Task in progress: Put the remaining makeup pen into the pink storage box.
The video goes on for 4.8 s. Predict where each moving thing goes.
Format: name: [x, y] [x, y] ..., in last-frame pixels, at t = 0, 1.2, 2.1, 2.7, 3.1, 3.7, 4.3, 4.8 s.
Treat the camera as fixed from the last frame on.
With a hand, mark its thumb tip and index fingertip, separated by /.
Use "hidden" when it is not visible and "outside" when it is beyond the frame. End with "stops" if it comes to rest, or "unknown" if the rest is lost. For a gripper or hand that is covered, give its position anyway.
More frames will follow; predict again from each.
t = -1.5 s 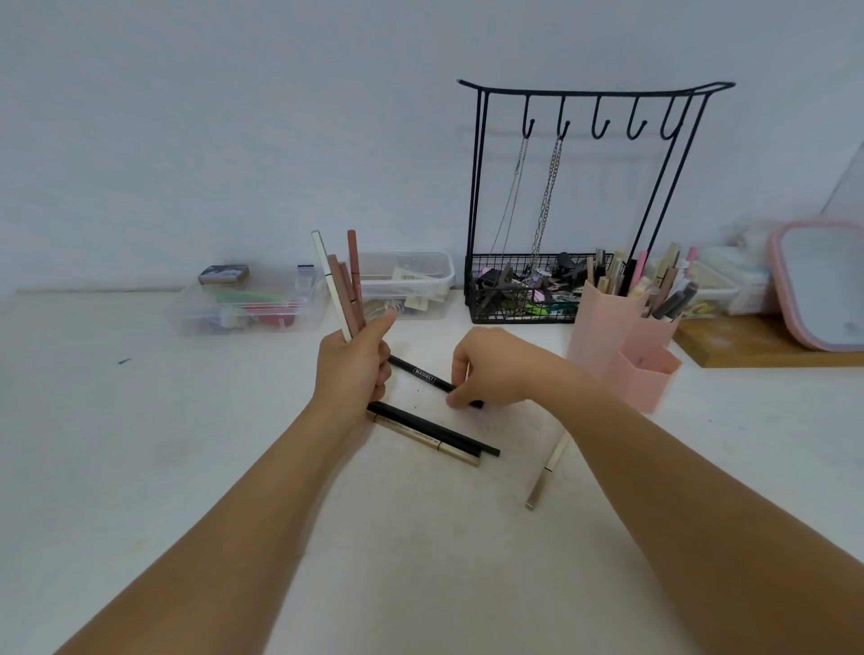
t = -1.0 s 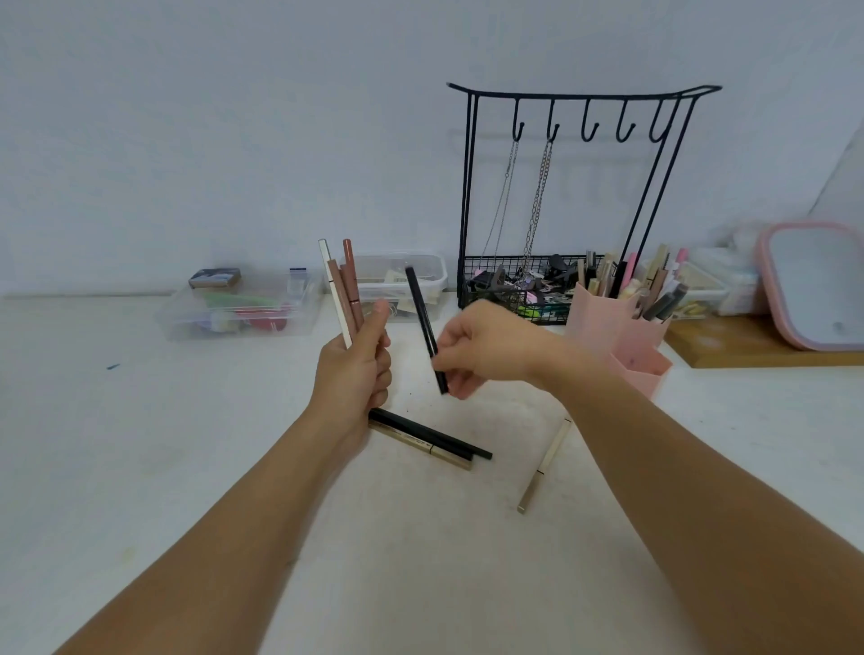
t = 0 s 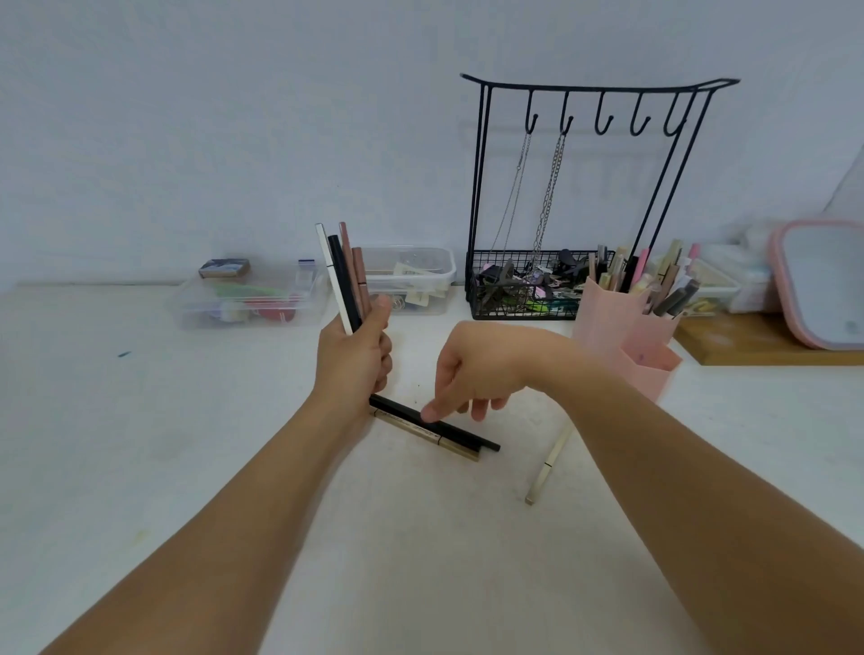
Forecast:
bunch of makeup pens: [350, 304] [389, 309] [368, 308] [360, 313] [406, 313] [393, 314] [384, 315] [376, 317]
black makeup pen with white lettering: [350, 305] [384, 310] [368, 312] [357, 317] [404, 316] hidden hidden hidden
slim dark gray makeup pen: [437, 423] [431, 301] [375, 307] [368, 311] hidden hidden hidden hidden
thick black makeup pen: [424, 424] [424, 424] [424, 424] [441, 398] [428, 297] [407, 311] hidden hidden
cream makeup pen: [551, 459] [551, 459] [551, 459] [551, 459] [551, 459] [551, 459] [513, 425] [468, 393]
left hand: [389, 297]/[383, 323] [411, 290]/[430, 338] [406, 299]/[390, 340] [402, 304]/[381, 342] [454, 324]/[427, 347] [432, 318]/[400, 344] [414, 327]/[405, 330] [411, 315]/[398, 326]
right hand: [419, 414]/[445, 404] [423, 310]/[424, 304] [431, 342]/[444, 352] [432, 405]/[458, 409] [424, 309]/[432, 326] [503, 402]/[496, 383] [540, 421]/[522, 411] [498, 411]/[491, 385]

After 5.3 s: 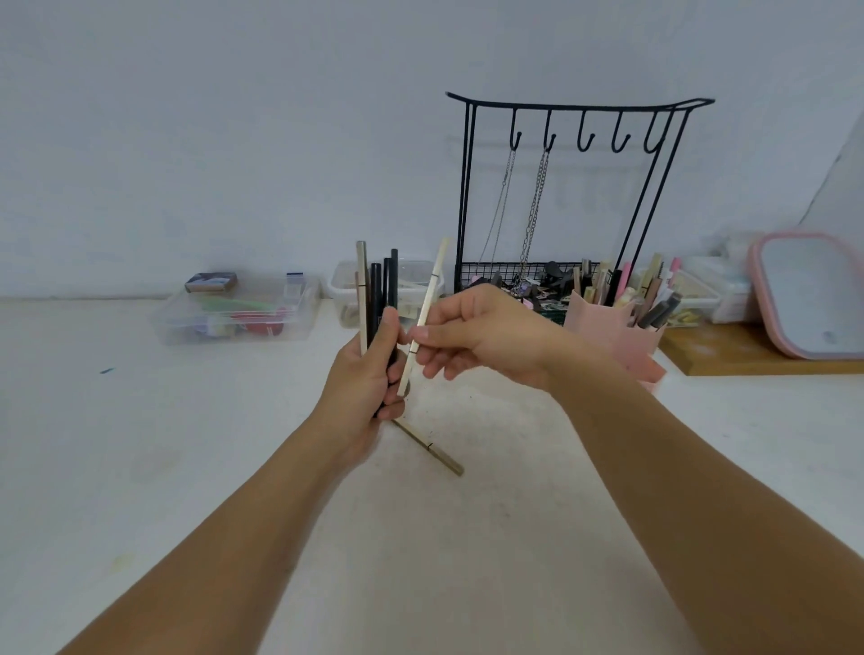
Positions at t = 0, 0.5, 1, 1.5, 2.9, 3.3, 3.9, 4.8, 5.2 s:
bunch of makeup pens: [377, 324] [379, 329] [381, 327] [330, 321] [412, 346] [413, 356] [428, 368] [511, 393] [610, 377]
cream makeup pen: [424, 316] [397, 329] [396, 315] hidden hidden hidden hidden hidden hidden
gold makeup pen: [423, 442] [423, 442] [423, 442] [416, 442] [425, 330] hidden hidden hidden hidden
pink storage box: [612, 352] [612, 352] [612, 352] [612, 352] [612, 352] [612, 352] [605, 351] [475, 367] [475, 367]
left hand: [396, 306]/[409, 345] [436, 345]/[415, 354] [414, 323]/[412, 359] [372, 313]/[362, 345] [427, 379]/[437, 391] [438, 381]/[438, 395] [464, 372]/[447, 414] [514, 452]/[516, 416] [460, 392]/[448, 363]
right hand: [413, 337]/[418, 350] [391, 346]/[403, 359] [399, 333]/[406, 356] [389, 437]/[423, 423] [388, 311]/[390, 252] [387, 326]/[379, 289] [615, 382]/[615, 401] [465, 377]/[465, 387] [577, 344]/[575, 375]

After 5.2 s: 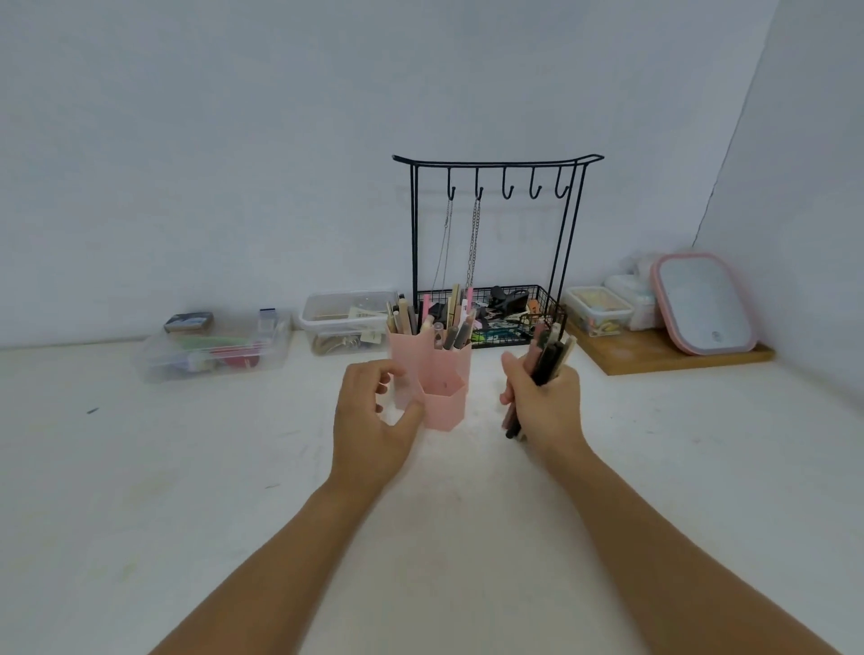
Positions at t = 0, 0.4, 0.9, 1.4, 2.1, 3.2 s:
bunch of makeup pens: [536, 378] [512, 327] [467, 356] [462, 362] [462, 365] [474, 357]
left hand: [417, 400]/[406, 376] [436, 414]/[437, 385] [430, 413]/[426, 397] [428, 418]/[431, 394] [436, 417]/[427, 379] [421, 414]/[404, 357]
right hand: [509, 354]/[509, 379] [480, 296]/[475, 323] [437, 338]/[438, 349] [428, 367]/[443, 359] [420, 407]/[441, 358] [430, 395]/[457, 345]

